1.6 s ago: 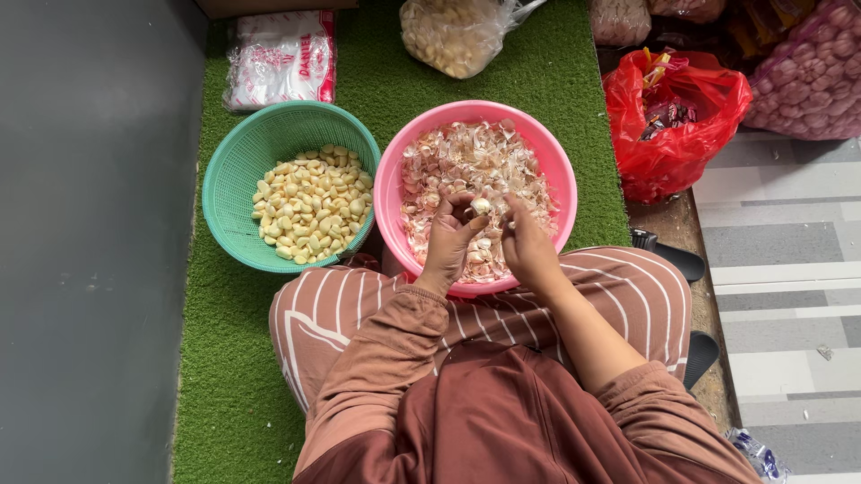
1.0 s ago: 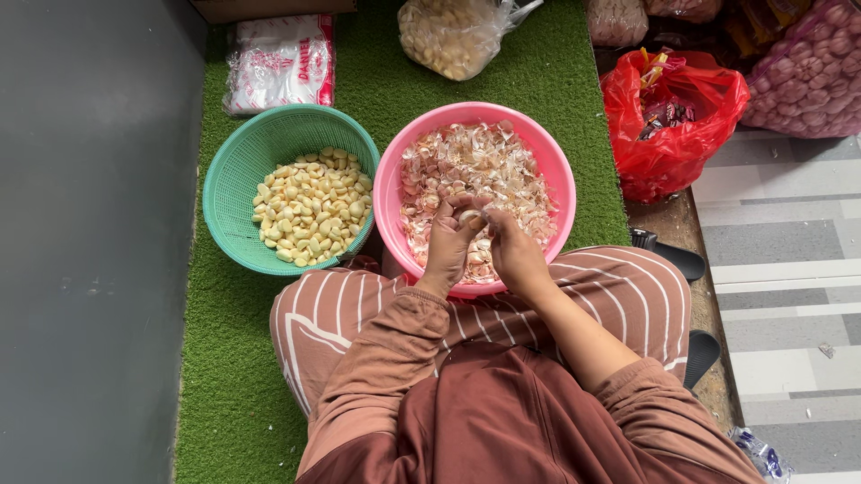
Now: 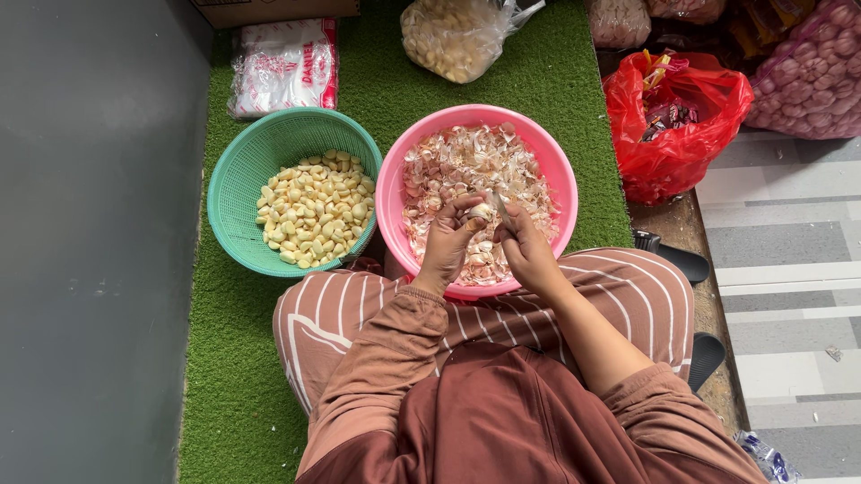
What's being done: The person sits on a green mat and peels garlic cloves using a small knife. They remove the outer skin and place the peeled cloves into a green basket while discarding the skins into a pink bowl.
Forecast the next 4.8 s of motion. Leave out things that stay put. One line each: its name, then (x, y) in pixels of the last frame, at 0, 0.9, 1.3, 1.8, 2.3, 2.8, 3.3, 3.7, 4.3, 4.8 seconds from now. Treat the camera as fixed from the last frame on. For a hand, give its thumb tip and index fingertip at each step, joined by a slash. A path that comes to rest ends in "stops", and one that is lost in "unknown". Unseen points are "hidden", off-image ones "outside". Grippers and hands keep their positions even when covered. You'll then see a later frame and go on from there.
small knife: (500, 210) (507, 224) (501, 225) (496, 224) (531, 193) (498, 215) (484, 218) (500, 203) (504, 220) (497, 222)
right hand: (506, 237)/(499, 206) (504, 231)/(506, 215) (503, 243)/(504, 215) (495, 239)/(498, 219) (529, 207)/(528, 189) (499, 236)/(501, 200) (495, 238)/(494, 213) (512, 228)/(511, 205) (509, 235)/(505, 202) (502, 234)/(497, 215)

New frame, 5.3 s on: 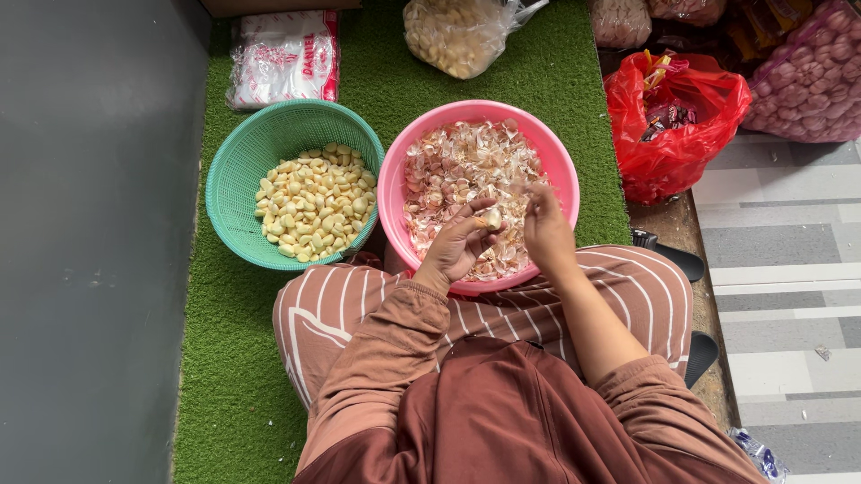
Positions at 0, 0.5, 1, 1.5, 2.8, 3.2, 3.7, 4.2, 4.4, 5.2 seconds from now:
small knife: (526, 196) (491, 219) (505, 219) (504, 219) (506, 218) (507, 221) (526, 199) (518, 218) (501, 213) (485, 221)
left hand: (486, 221)/(492, 203) (483, 213)/(485, 199) (488, 220)/(485, 199) (488, 219)/(484, 205) (490, 218)/(491, 203) (487, 219)/(485, 201) (490, 229)/(483, 210) (475, 211)/(476, 194) (478, 214)/(477, 191) (484, 218)/(485, 200)
right hand: (531, 211)/(531, 190) (505, 238)/(506, 197) (509, 230)/(505, 202) (507, 232)/(506, 209) (507, 226)/(511, 206) (511, 234)/(510, 208) (528, 213)/(526, 193) (504, 220)/(514, 223) (501, 232)/(509, 198) (499, 243)/(495, 208)

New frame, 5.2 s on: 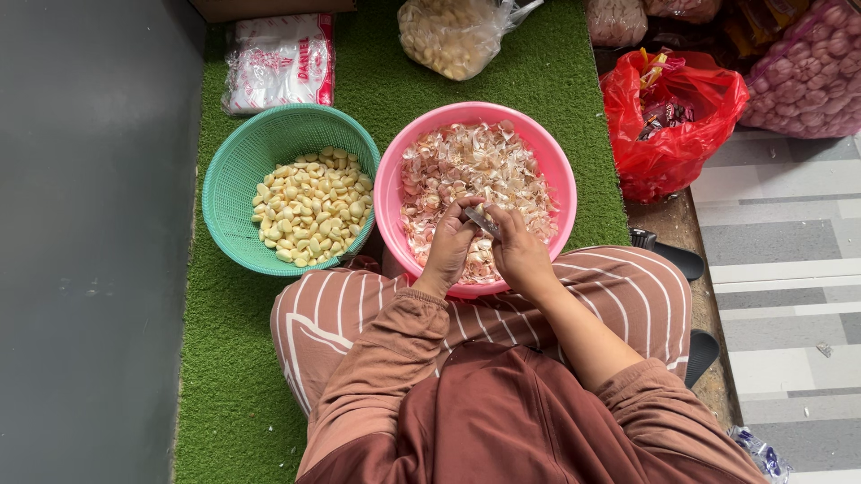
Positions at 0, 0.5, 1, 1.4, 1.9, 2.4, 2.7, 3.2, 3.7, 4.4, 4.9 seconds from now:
garlic clove: (478, 211) (480, 211) (490, 216) (486, 215) (489, 215) (491, 217) (493, 216) (493, 218) (491, 218) (491, 217) (481, 210)
small knife: (482, 222) (482, 222) (513, 213) (491, 220) (508, 222) (506, 224) (508, 227) (508, 224) (503, 229) stops
right hand: (496, 243)/(491, 209) (496, 240)/(495, 209) (514, 226)/(517, 203) (502, 240)/(503, 211) (509, 231)/(508, 206) (507, 236)/(504, 211) (512, 238)/(508, 209) (506, 233)/(507, 213) (507, 242)/(506, 210) (503, 236)/(505, 215) (505, 243)/(506, 208)

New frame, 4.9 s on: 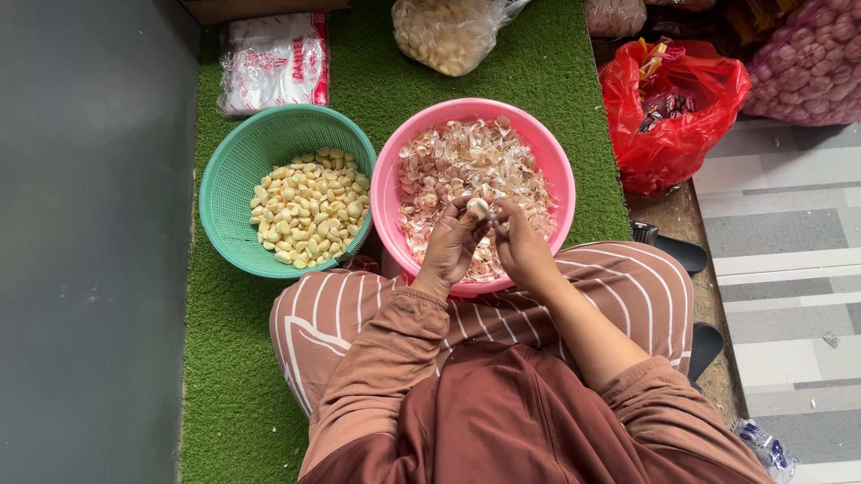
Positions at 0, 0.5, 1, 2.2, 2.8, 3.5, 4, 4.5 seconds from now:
small knife: (495, 221) (485, 219) (495, 208) (513, 204) (482, 221) (491, 213) (518, 198) (492, 216)
right hand: (502, 239)/(502, 204) (500, 240)/(497, 205) (505, 229)/(502, 207) (516, 217)/(515, 194) (497, 243)/(494, 200) (503, 227)/(496, 206) (523, 214)/(516, 185) (500, 236)/(494, 203)

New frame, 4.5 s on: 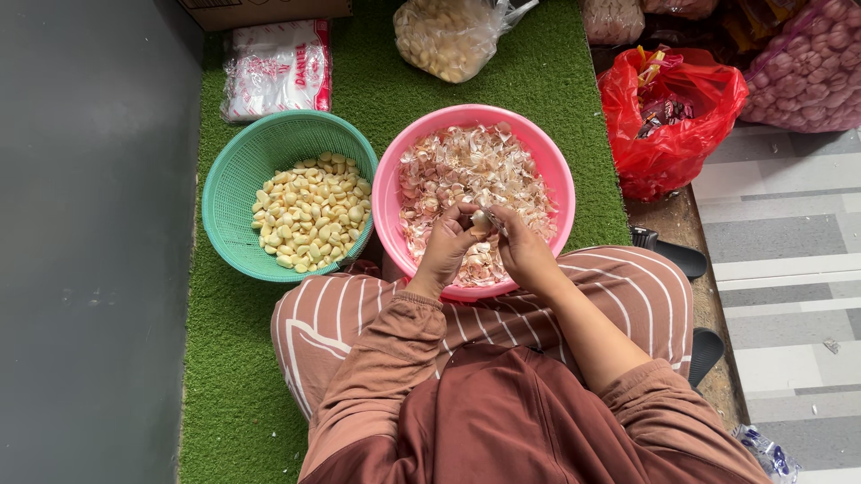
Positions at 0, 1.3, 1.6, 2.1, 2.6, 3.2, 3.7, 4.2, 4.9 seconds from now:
small knife: (494, 219) (491, 223) (515, 216) (491, 227) (507, 212) (491, 226) (500, 224) (489, 223) (490, 223)
right hand: (502, 239)/(496, 207) (501, 239)/(496, 214) (516, 229)/(513, 201) (502, 247)/(495, 204) (519, 236)/(518, 192) (500, 243)/(494, 208) (506, 244)/(503, 209) (501, 239)/(495, 218) (503, 244)/(498, 213)

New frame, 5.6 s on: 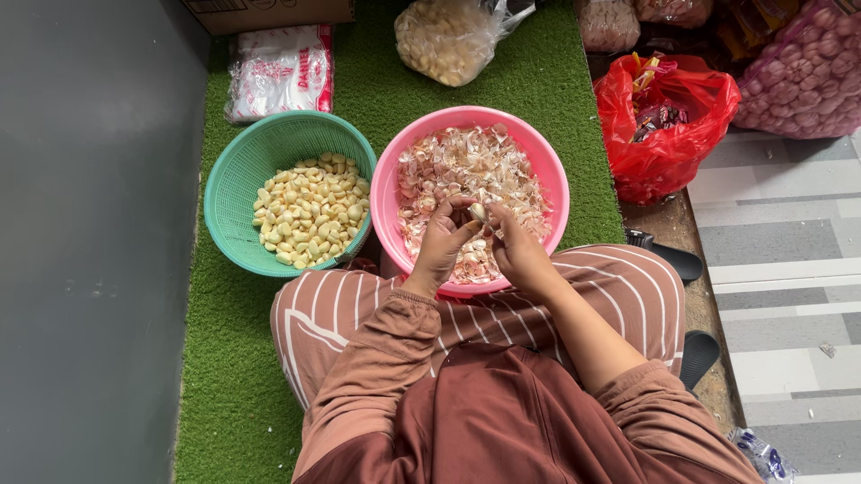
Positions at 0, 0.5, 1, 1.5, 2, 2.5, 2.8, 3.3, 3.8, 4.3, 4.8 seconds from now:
small knife: (492, 229) (494, 220) (482, 225) (491, 217) (511, 222) (480, 230) (480, 229) (482, 228) (479, 231) (492, 214) (512, 203)
left hand: (480, 223)/(474, 202) (480, 225)/(477, 208) (472, 223)/(466, 210) (478, 227)/(474, 210) (464, 217)/(470, 199) (460, 216)/(467, 201) (460, 218)/(466, 205) (460, 214)/(469, 207) (457, 217)/(466, 210) (467, 219)/(476, 212) (473, 225)/(480, 205)
right hand: (497, 243)/(493, 205) (497, 235)/(492, 205) (492, 242)/(490, 217) (500, 233)/(498, 214) (506, 230)/(509, 192) (497, 248)/(491, 210) (496, 247)/(488, 211) (496, 243)/(490, 210) (491, 244)/(485, 209) (502, 228)/(499, 209) (519, 222)/(517, 196)

